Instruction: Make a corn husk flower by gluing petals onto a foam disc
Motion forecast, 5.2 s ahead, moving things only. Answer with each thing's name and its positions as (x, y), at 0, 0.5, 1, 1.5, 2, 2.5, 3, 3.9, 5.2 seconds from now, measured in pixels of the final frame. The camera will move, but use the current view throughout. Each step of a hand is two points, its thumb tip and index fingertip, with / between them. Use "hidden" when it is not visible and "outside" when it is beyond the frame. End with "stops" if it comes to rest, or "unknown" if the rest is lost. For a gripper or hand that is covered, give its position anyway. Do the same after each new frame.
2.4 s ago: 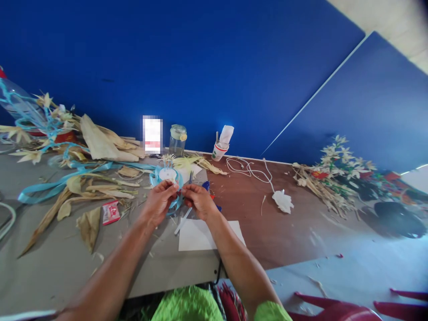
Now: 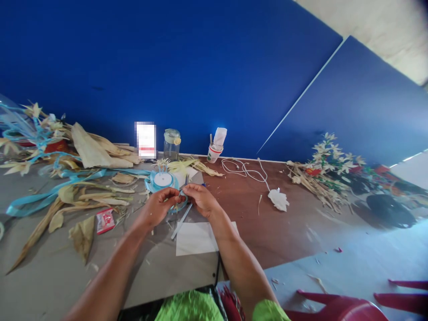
black-handled scissors: (182, 198) (182, 198) (182, 198) (183, 191) (180, 204) (171, 218) (167, 204) (165, 206) (165, 207)
thin stick wrapped in blue ribbon: (175, 196) (163, 195) (154, 190) (154, 189) (155, 188) (155, 188) (161, 189) stops
left hand: (182, 197)/(182, 197) (175, 189)/(172, 184) (160, 183)/(159, 180) (160, 184)/(158, 180) (161, 184)/(159, 181) (161, 183)/(158, 183) (165, 185)/(163, 185) stops
right hand: (182, 190)/(184, 193) (188, 186)/(187, 184) (178, 192)/(183, 193) (182, 189)/(184, 188) (179, 212)/(178, 197) (169, 218)/(166, 214) (169, 202)/(163, 201) (169, 203)/(161, 205) (167, 204)/(162, 208)

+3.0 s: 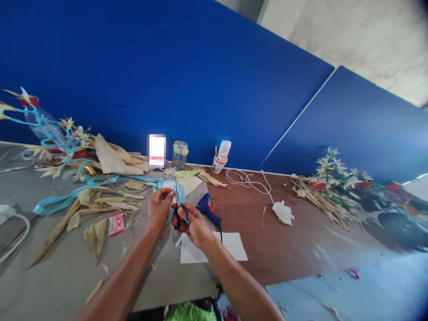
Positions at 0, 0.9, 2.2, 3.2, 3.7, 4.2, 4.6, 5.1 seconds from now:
right hand: (179, 207)/(172, 207) (178, 208)/(170, 210) (177, 209)/(172, 213) (179, 208)/(172, 212) (179, 209)/(172, 216) (182, 206)/(175, 213) (181, 206)/(176, 214) (182, 205)/(177, 211)

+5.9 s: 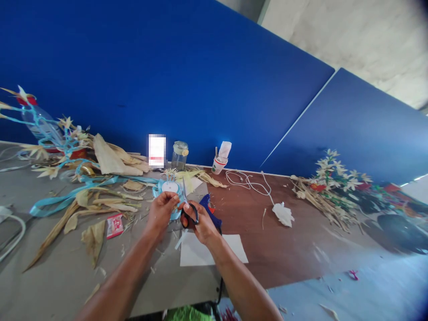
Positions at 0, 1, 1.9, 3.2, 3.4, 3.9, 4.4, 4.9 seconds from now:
black-handled scissors: (187, 211) (197, 199) (174, 202) stops
blue hot glue gun: (209, 208) (209, 208) (209, 208) (190, 206) (190, 206) (188, 207) (186, 208) (199, 202)
thin stick wrapped in blue ribbon: (175, 198) (170, 196) (165, 195) (166, 193) stops
left hand: (181, 196)/(177, 199) (178, 193)/(174, 189) (171, 190)/(168, 189) stops
right hand: (185, 205)/(180, 211) (188, 205)/(196, 197) (207, 214)/(212, 204) (184, 216)/(184, 212) (184, 217)/(186, 212) (183, 218)/(187, 215) (184, 218)/(187, 216) (196, 211)/(198, 208)

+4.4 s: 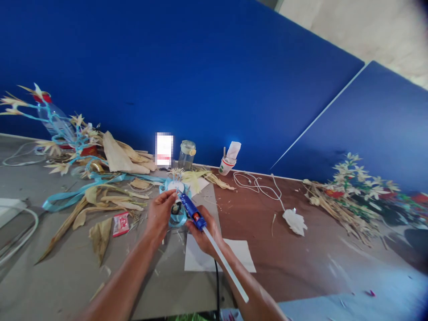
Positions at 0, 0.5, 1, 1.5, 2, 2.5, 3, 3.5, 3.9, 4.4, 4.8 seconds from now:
blue hot glue gun: (193, 211) (206, 205) (214, 205) (218, 204) stops
thin stick wrapped in blue ribbon: (175, 194) (174, 194) (179, 199) (187, 200) (188, 202) (186, 203) (189, 203) (190, 202) (186, 202) (185, 198) (182, 196)
left hand: (180, 193)/(178, 191) (179, 193)/(177, 191) (185, 196)/(182, 195) (191, 201)/(187, 197) (192, 203)/(189, 202) (189, 205)/(191, 207) (192, 204)/(190, 204) (191, 206)/(190, 208) (190, 205)/(190, 207) (186, 201)/(188, 196) (188, 199)/(188, 193)
right hand: (189, 221)/(192, 219) (203, 213)/(204, 211) (217, 208)/(218, 203) (193, 199)/(192, 199) (194, 202)/(193, 202) (207, 192)/(200, 194) (197, 199)/(194, 196) (197, 202)/(197, 205) (207, 192)/(202, 195) (208, 198)/(206, 196) (221, 223)/(226, 207)

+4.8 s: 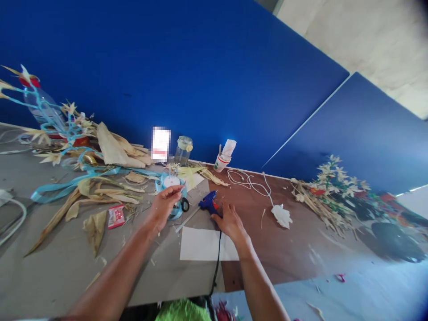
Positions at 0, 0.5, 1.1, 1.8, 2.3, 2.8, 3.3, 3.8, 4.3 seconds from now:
blue hot glue gun: (211, 203) (210, 205) (199, 202) (199, 205) (199, 206) (199, 206) (201, 207) (211, 202) (215, 201)
right hand: (215, 217)/(221, 202) (211, 214)/(211, 204) (200, 218)/(195, 209) (196, 220)/(193, 211) (196, 220)/(193, 214) (195, 219)/(194, 215) (197, 221)/(196, 216) (214, 209)/(214, 200) (194, 199)/(186, 186)

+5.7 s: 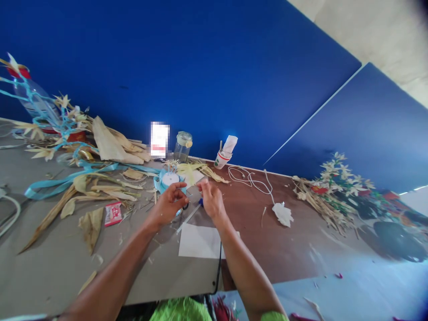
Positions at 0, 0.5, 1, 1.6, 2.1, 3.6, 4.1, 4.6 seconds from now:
small corn husk flower: hidden hidden hidden (198, 191) (193, 196) (191, 195) (189, 190) (189, 191)
left hand: (191, 199)/(188, 186) (191, 200)/(188, 186) (191, 201)/(189, 188) (176, 183)/(180, 184) (192, 198)/(193, 193) (183, 190)/(179, 190) (184, 191)/(182, 191) (191, 194)/(188, 194)
right hand: (201, 181)/(196, 191) (191, 195)/(189, 199) (208, 181)/(198, 188) (202, 186)/(202, 188) unknown

